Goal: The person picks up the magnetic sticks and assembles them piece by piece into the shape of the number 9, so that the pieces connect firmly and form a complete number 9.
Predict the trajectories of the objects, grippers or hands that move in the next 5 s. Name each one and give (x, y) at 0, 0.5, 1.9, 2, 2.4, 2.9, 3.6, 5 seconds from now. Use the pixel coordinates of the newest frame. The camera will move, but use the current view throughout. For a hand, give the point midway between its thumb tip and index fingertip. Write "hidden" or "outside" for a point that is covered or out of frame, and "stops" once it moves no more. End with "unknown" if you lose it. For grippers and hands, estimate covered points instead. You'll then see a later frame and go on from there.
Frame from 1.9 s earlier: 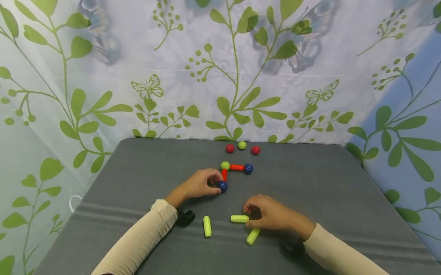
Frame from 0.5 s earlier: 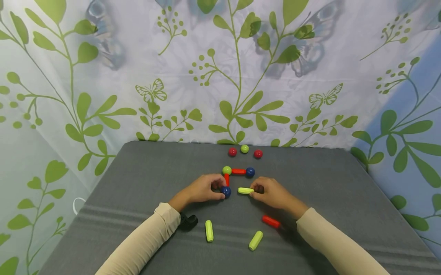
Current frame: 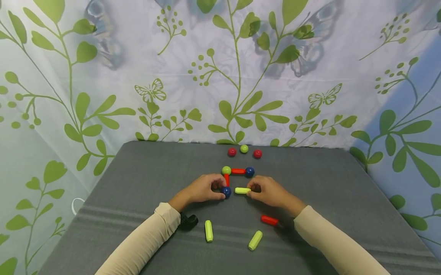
red magnetic stick: (269, 221) (269, 221) (269, 221) (269, 221) (269, 221) (272, 223) (272, 222) (257, 179)
left hand: (228, 193) (228, 193) (229, 194) (229, 193) (229, 193) (229, 176) (231, 172) (230, 172)
right hand: (251, 194) (249, 195) (248, 194) (248, 194) (261, 202) (274, 220) (280, 226) (264, 185)

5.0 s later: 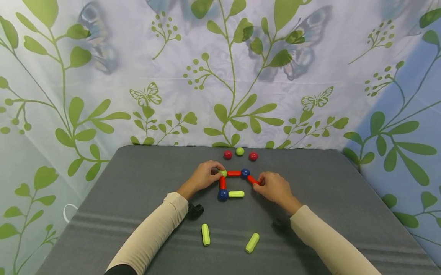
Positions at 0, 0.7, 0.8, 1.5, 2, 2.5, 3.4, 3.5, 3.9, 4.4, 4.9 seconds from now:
red magnetic ball: (253, 157) (253, 157) (253, 157) (253, 157) (252, 156) (254, 158) (261, 187) (260, 190) (252, 197) (248, 194) (247, 194)
left hand: (226, 174) (226, 174) (226, 174) (226, 174) (236, 191) (237, 199) (236, 197) stops
right hand: (260, 186) (252, 189) (252, 190) (261, 165) (258, 155) (257, 159) (264, 190) (263, 193) (255, 199) (251, 197) (256, 184)

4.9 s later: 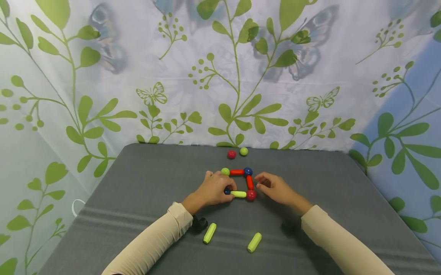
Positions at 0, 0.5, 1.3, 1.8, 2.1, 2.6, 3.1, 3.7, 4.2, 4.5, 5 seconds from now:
lime green magnetic stick: (254, 243) (254, 243) (254, 243) (254, 243) (254, 243) (254, 243) (254, 243) (254, 243) (254, 243) (255, 242) (257, 226)
right hand: (259, 184) (256, 180) (253, 181) (253, 180) (252, 181) (253, 182) (254, 184) (260, 208) (261, 236) (261, 239) (266, 228)

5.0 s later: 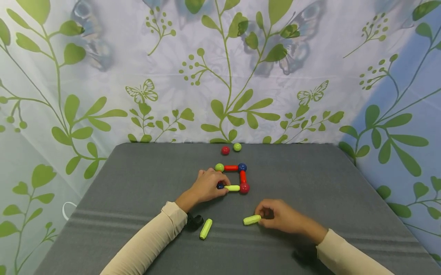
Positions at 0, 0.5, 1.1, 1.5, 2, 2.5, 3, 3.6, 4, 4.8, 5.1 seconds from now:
lime green magnetic stick: (252, 220) (255, 199) (256, 196) (256, 195) (248, 199) (247, 199) stops
lime green magnetic ball: (237, 147) (237, 147) (237, 147) (237, 147) (237, 147) (237, 147) (237, 147) (236, 147) (236, 147) (252, 165) (259, 183)
right hand: (261, 222) (263, 203) (265, 201) (265, 200) (254, 207) (254, 203) (257, 162) (241, 145) (240, 147) (256, 166) (262, 185)

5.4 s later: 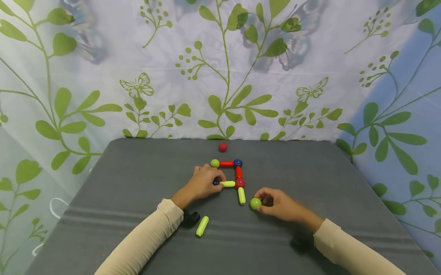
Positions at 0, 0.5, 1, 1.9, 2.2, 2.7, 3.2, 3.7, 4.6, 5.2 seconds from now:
lime green magnetic ball: (256, 204) (249, 211) (245, 209) (242, 209) (243, 209) stops
lime green magnetic stick: (202, 226) (202, 226) (202, 226) (202, 226) (202, 226) (202, 226) (203, 227) (206, 223) (227, 211) (230, 208)
left hand: (227, 185) (227, 186) (227, 185) (227, 186) (228, 186) (225, 197) (204, 232) (202, 229) (227, 214) (229, 212)
right hand: (260, 206) (253, 213) (249, 211) (241, 210) stops

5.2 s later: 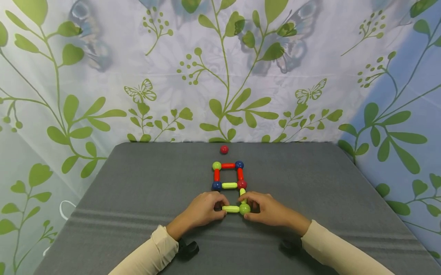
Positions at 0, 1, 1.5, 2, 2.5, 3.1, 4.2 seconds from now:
red magnetic ball: (224, 150) (224, 150) (225, 148) (223, 148) (215, 152) (209, 193) (215, 212)
left hand: (230, 212) (225, 147) (229, 150) (226, 150) (218, 153) (213, 195) (219, 213)

